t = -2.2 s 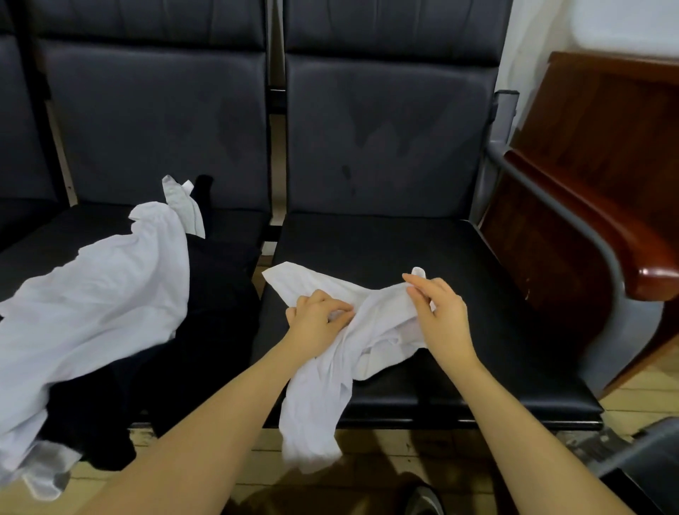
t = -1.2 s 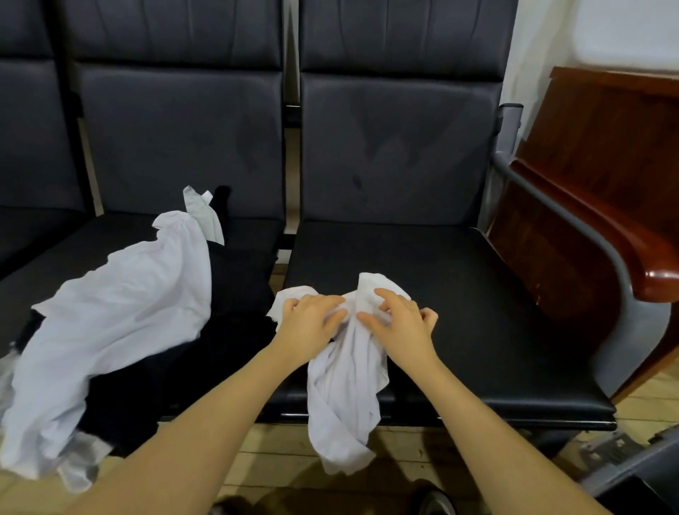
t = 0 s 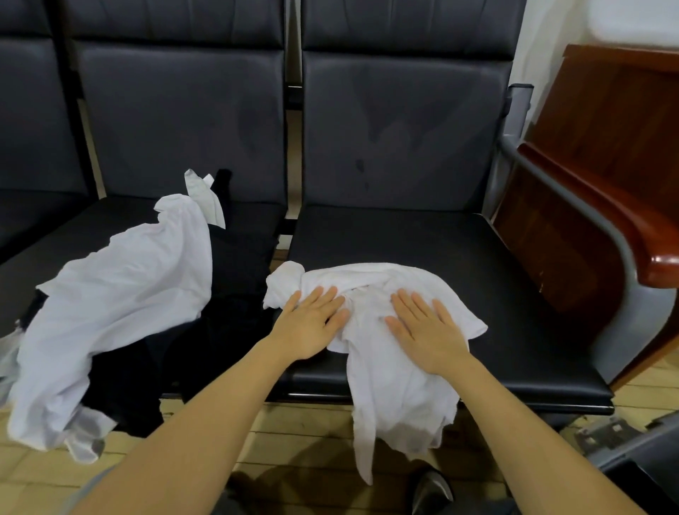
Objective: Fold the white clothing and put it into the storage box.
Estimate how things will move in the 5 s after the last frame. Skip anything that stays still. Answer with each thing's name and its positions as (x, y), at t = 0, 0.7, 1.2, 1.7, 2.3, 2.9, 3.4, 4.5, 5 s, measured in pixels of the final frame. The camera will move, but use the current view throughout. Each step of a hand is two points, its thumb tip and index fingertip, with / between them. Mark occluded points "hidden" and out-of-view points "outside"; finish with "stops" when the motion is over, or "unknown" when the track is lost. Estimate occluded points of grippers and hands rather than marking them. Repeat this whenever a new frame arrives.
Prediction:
white tank top: (384, 345) (403, 321) (396, 331) (385, 339) (376, 346) (371, 337) (385, 348) (395, 354) (392, 355)
left hand: (343, 311)/(344, 294) (345, 327)/(347, 311) (341, 317)/(341, 316) (327, 264)/(332, 264) (369, 282)/(370, 292) (434, 359)/(423, 333) (418, 331)/(418, 333) (428, 359)/(421, 341) (413, 326)/(416, 319)
right hand: (390, 318)/(394, 290) (363, 317)/(363, 303) (388, 300)/(383, 304) (388, 312)/(400, 294) (429, 313)/(429, 298) (458, 311)/(462, 302) (475, 342)/(467, 323) (484, 359)/(491, 365) (521, 328)/(507, 321)

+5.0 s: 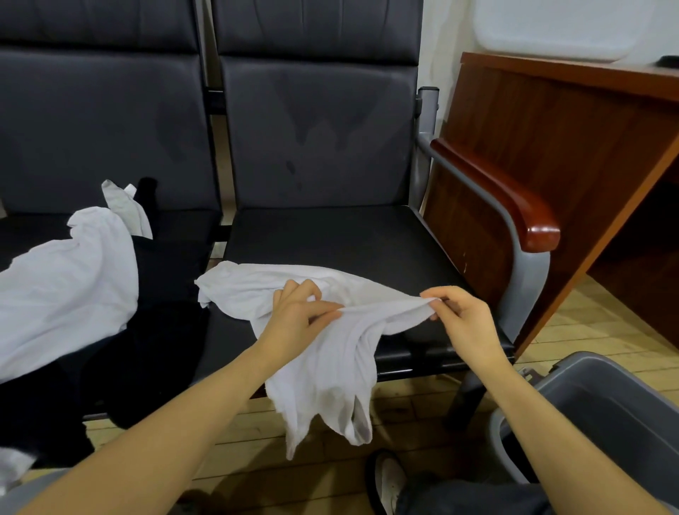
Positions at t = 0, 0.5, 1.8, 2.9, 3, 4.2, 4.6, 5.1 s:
white tank top: (324, 340) (334, 340) (320, 318) (311, 223) (312, 223) (355, 281) (332, 366) (326, 348)
left hand: (339, 309)/(344, 304) (336, 336)/(335, 333) (237, 195)/(247, 193) (162, 27)/(156, 42) (160, 19)/(157, 38) outside (227, 247)/(228, 248) (250, 269)/(246, 270)
right hand: (432, 299)/(420, 295) (422, 330)/(414, 327) (409, 192)/(399, 197) (481, 62)/(484, 69) (476, 65)/(480, 74) outside (415, 244)/(416, 243) (380, 262)/(377, 266)

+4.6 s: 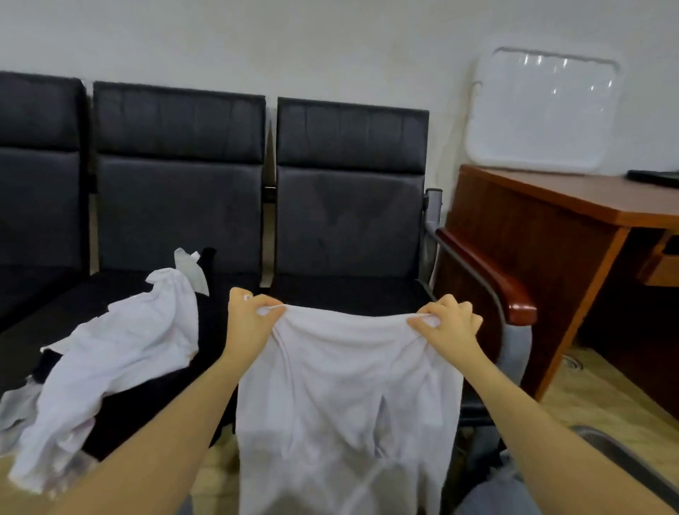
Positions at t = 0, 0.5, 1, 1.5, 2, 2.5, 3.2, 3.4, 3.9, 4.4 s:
white tank top: (350, 404) (343, 397) (341, 402) (345, 375) (350, 333) (352, 371) (352, 383) (351, 374) (344, 355) (354, 360)
left hand: (281, 305)/(281, 306) (286, 324)/(283, 325) (298, 333)/(299, 335) (298, 293)/(300, 296) (305, 252)/(305, 256) (299, 302)/(296, 307) (310, 379)/(302, 367) (311, 377)/(300, 354) (302, 342)/(295, 331) (277, 342)/(276, 322)
right hand: (416, 312)/(417, 311) (391, 326)/(389, 329) (381, 338)/(381, 338) (381, 291)/(380, 293) (393, 259)/(393, 261) (409, 311)/(406, 314) (388, 384)/(394, 365) (379, 379)/(387, 356) (367, 348)/(378, 342) (348, 358)/(349, 337)

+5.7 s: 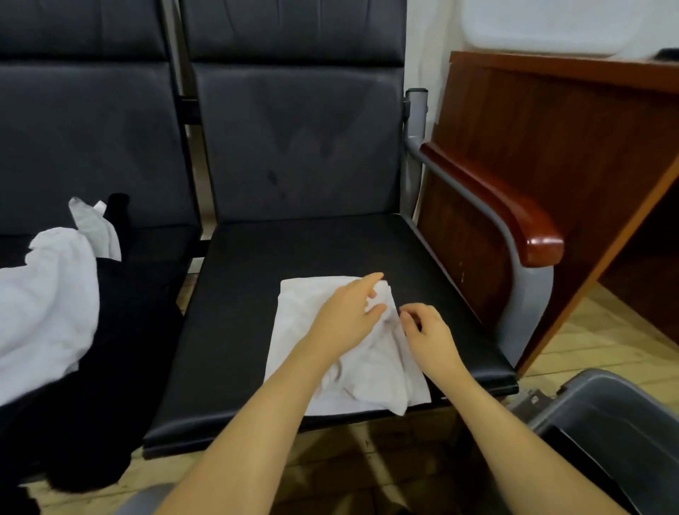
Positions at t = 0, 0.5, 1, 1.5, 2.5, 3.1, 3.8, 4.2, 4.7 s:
white tank top: (345, 348) (337, 348) (333, 339) (334, 338) (328, 368) (327, 364) (443, 303) (655, 389) outside
left hand: (383, 301)/(382, 269) (309, 311)/(313, 293) (299, 321)/(300, 294) (310, 334)/(312, 308) (289, 329)/(283, 307) (284, 318)/(291, 295) (404, 229)/(407, 200) (624, 321)/(628, 294) (610, 454)/(614, 438)
right hand: (402, 313)/(396, 309) (351, 314)/(350, 295) (324, 311)/(322, 293) (352, 302)/(346, 303) (365, 326)/(368, 317) (361, 322)/(351, 310) (512, 265)/(503, 234) outside outside

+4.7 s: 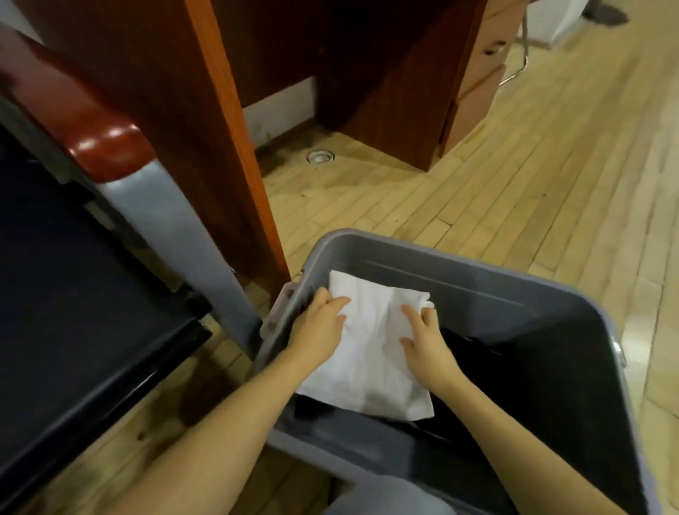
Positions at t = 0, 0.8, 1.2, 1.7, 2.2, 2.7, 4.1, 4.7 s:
white tank top: (371, 348) (335, 345) stops
left hand: (344, 310)/(348, 291) (343, 264)/(342, 233) (187, 244)/(181, 188) unknown
right hand: (404, 337)/(406, 303) (391, 285)/(391, 266) (291, 241)/(283, 216) outside unknown

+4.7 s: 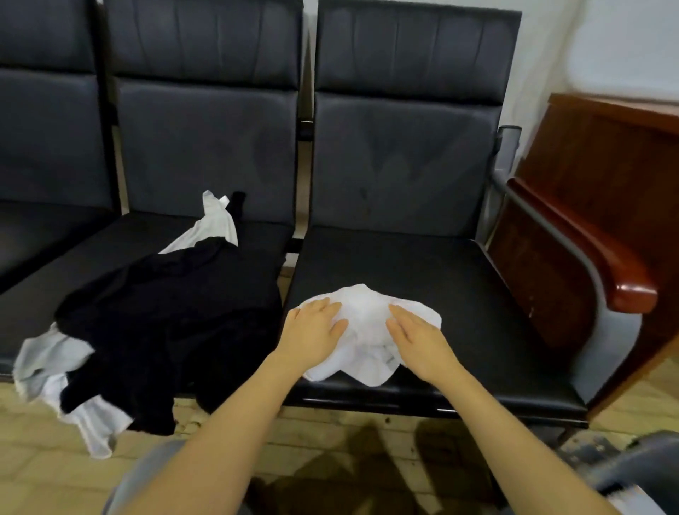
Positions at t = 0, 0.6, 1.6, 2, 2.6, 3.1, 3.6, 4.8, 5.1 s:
white crumpled garment: (366, 331) (361, 321) (374, 319) (375, 321) (377, 316) (385, 317) (381, 326) (399, 333) (397, 332)
left hand: (343, 316)/(341, 296) (336, 305)/(335, 293) (344, 283)/(350, 285) (343, 289)/(341, 286) (353, 314)/(351, 307) (362, 281)/(366, 280) (344, 308)/(347, 297) (396, 323)/(400, 316) (395, 303)/(398, 306)
right hand: (389, 321)/(389, 305) (391, 313)/(389, 302) (420, 288)/(414, 293) (407, 327)/(408, 305) (396, 332)/(396, 322) (435, 306)/(423, 295) (434, 306)/(419, 307) (454, 331)/(454, 334) (403, 337)/(413, 327)

